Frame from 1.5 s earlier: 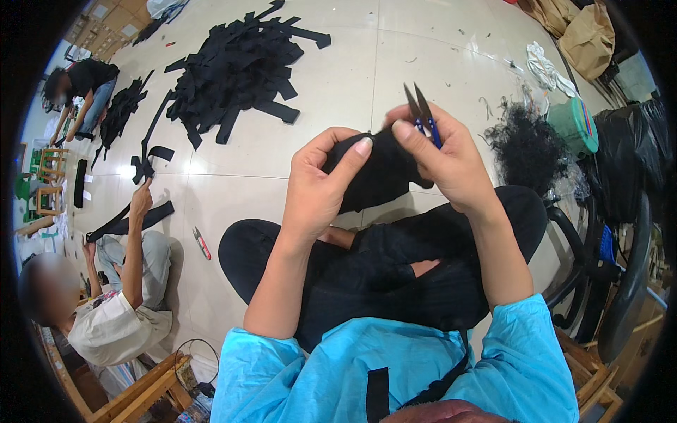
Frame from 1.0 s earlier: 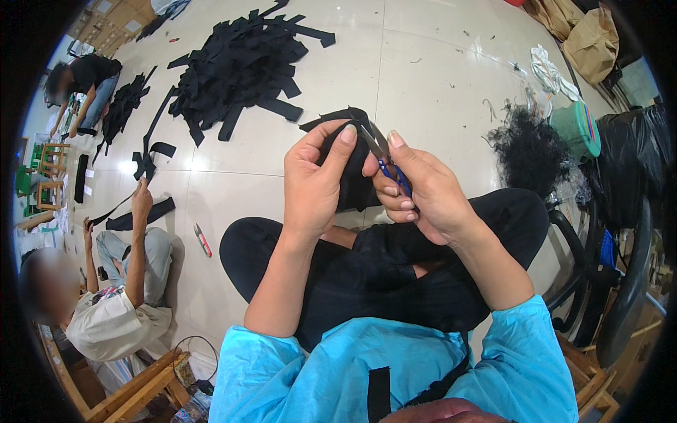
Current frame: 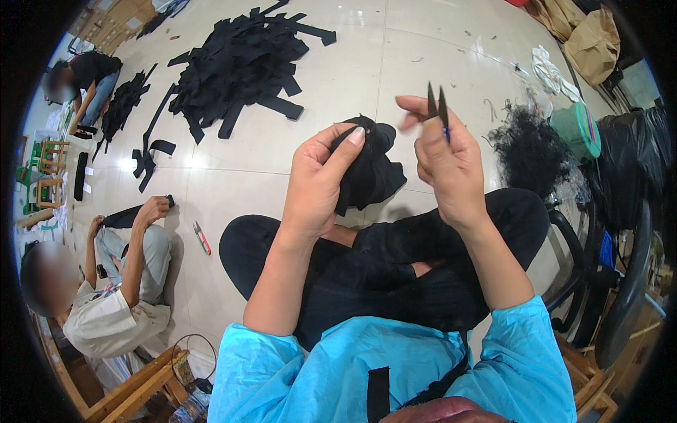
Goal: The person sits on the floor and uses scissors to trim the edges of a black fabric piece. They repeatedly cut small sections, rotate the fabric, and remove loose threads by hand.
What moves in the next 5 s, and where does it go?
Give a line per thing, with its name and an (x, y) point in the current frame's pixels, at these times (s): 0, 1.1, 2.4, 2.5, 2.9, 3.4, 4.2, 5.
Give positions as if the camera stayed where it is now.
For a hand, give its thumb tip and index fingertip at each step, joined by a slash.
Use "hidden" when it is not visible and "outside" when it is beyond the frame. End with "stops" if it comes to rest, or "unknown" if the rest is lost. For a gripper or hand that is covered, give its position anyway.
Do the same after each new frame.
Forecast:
blue-handled thread snips: (440, 116) (440, 120) (387, 162) (388, 162) (388, 161) (387, 165) (391, 160) (411, 129)
left hand: (359, 131)/(373, 134) (327, 125)/(351, 141) (355, 127)/(367, 129) (362, 131)/(369, 131) (369, 136)/(374, 141) (356, 131)/(365, 130) (363, 134)/(367, 135) (356, 131)/(371, 136)
right hand: (418, 123)/(397, 114) (407, 143)/(408, 139) (396, 132)/(372, 169) (397, 131)/(372, 167) (396, 135)/(377, 166) (404, 132)/(375, 172) (403, 132)/(371, 170) (396, 139)/(392, 149)

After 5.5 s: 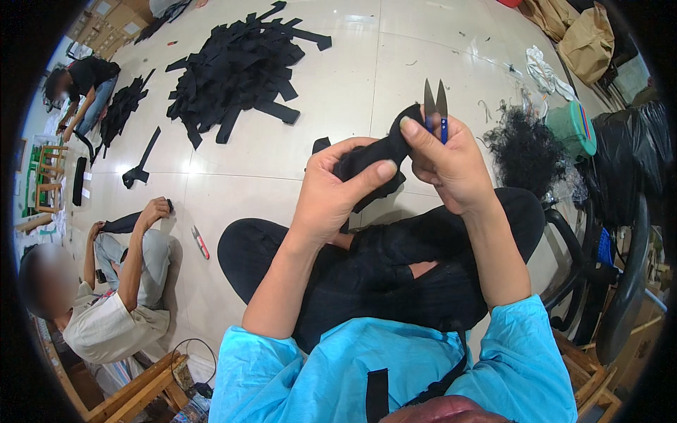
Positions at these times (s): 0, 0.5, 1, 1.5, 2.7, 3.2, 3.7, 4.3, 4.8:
black fabric piece: (373, 159) (360, 159) (357, 167) (357, 168) (356, 173) (361, 177) (366, 172) (370, 150) (394, 128)
blue-handled thread snips: (437, 116) (389, 155) (381, 159) (380, 160) (382, 165) (393, 157) (416, 136) (443, 118) (509, 96)
left hand: (383, 154)/(387, 150) (349, 130)/(356, 128) (352, 130)/(362, 131) (358, 138)/(359, 136) (354, 149)/(359, 140) (359, 151)/(362, 146) (363, 142)/(370, 148) (384, 155)/(368, 127) (357, 132)/(367, 123)
right hand: (408, 125)/(404, 135) (402, 130)/(375, 164) (389, 135)/(370, 170) (388, 135)/(371, 171) (389, 138)/(372, 174) (402, 128)/(379, 161) (385, 142)/(378, 140) (416, 118)/(409, 130) (481, 82)/(477, 81)

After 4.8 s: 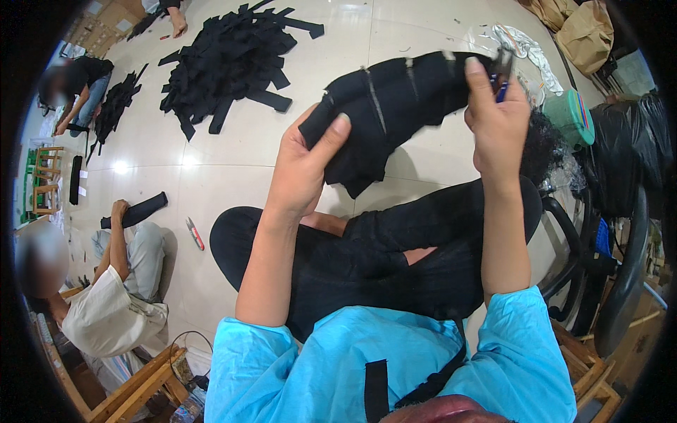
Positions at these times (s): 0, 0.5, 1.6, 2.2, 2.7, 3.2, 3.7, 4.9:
black fabric piece: (383, 111) (362, 146) (364, 112) (340, 149) (338, 141) (341, 146) stops
blue-handled thread snips: (501, 78) (409, 112) (432, 78) (369, 148) (362, 154) (365, 149) (367, 147) (378, 151)
left hand: (345, 116)/(356, 108) (358, 124)/(369, 126) (390, 160)/(375, 128) (320, 110)/(342, 123) (324, 109)/(341, 118) (334, 112)/(349, 120) stops
right hand: (471, 64)/(468, 64) (372, 129)/(378, 115) (382, 90)/(391, 98) (372, 126)/(355, 161) (365, 135)/(352, 169) (369, 130)/(357, 164) (369, 131)/(360, 163) (381, 128)/(364, 162)

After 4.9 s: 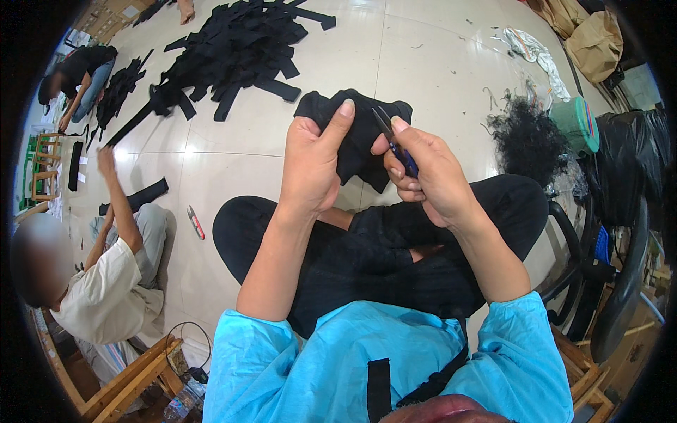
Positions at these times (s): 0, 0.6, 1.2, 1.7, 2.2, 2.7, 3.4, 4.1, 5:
black fabric piece: (360, 135) (362, 140) (364, 134) (365, 143) (370, 143) (378, 139) (379, 135) (362, 134) (365, 131)
blue-handled thread snips: (395, 143) (395, 142) (437, 120) (431, 125) (445, 108) (468, 107) (471, 105) (396, 150) (391, 138)
left hand: (353, 103)/(367, 113) (363, 109)/(375, 121) (338, 106)/(353, 108) (357, 111)/(364, 116) (358, 106)/(369, 114) (357, 108)/(364, 113) (366, 109)/(369, 119) (357, 114)/(357, 124) (354, 118)/(347, 132)
right hand: (399, 120)/(380, 153) (400, 120)/(387, 152) (445, 96)/(416, 122) (439, 98)/(411, 125) (409, 115)/(428, 116) (423, 107)/(450, 115) (427, 104)/(451, 113) (403, 129)/(380, 163) (392, 125)/(383, 158)

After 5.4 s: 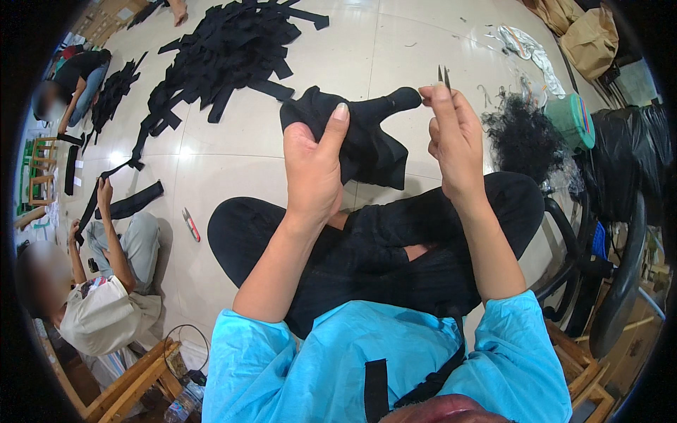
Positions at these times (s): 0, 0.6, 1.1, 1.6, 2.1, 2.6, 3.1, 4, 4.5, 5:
black fabric piece: (360, 135) (366, 137) (351, 127) (347, 127) (350, 125) (353, 128) (367, 134) (397, 108) (403, 117) (386, 118)
blue-handled thread snips: (445, 87) (432, 103) (400, 134) (393, 139) (390, 132) (453, 85) (438, 105) (507, 77) (498, 96) (490, 74)
left hand: (341, 105)/(343, 122) (362, 120)/(351, 112) (355, 116)/(337, 107) (358, 117)/(343, 111) (365, 124)/(341, 118) (366, 121)/(342, 118) (365, 118)/(347, 110) (318, 100)/(355, 89) (349, 102)/(380, 101) (341, 100)/(378, 105)
right hand: (432, 88)/(416, 105) (414, 101)/(403, 107) (411, 109)/(387, 151) (403, 113)/(383, 157) (398, 113)/(388, 157) (438, 90)/(413, 99) (412, 106)/(416, 125) (492, 67)/(481, 61) (500, 62)/(497, 72) (465, 65)/(463, 62)

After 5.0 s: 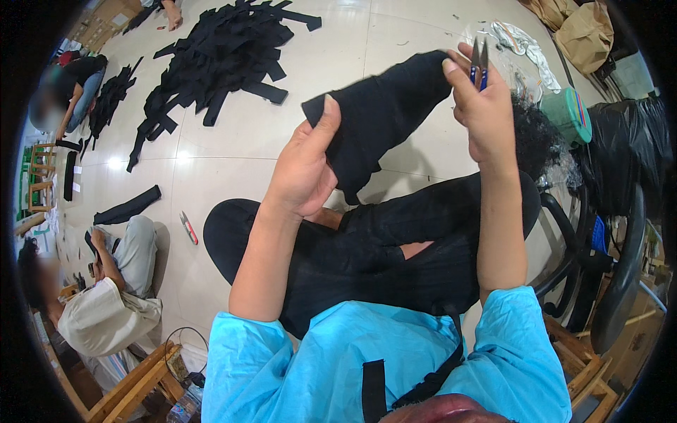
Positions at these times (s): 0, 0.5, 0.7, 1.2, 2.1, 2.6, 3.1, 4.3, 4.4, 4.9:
black fabric piece: (376, 116) (334, 117) (329, 118) (329, 121) (325, 119) (322, 121) (318, 121) (340, 143) (349, 149) (335, 130)
blue-handled thread snips: (479, 70) (377, 138) (374, 141) (373, 142) (398, 125) (373, 140) (374, 141) (414, 120) (420, 117) (401, 127)
left hand: (329, 100)/(366, 104) (327, 102)/(341, 99) (328, 100)/(338, 94) (334, 105)/(343, 103) (328, 103)/(333, 99) (332, 106)/(331, 101) (338, 109)/(329, 106) (332, 108)/(340, 118) (339, 114)/(346, 124) (318, 110)/(332, 109)
right hand: (453, 61)/(452, 59) (387, 112)/(363, 153) (383, 118)/(362, 158) (379, 118)/(366, 159) (412, 100)/(378, 136) (384, 113)/(361, 155) (383, 115)/(362, 154) (429, 92)/(392, 122) (435, 90)/(397, 118) (405, 102)/(384, 139)

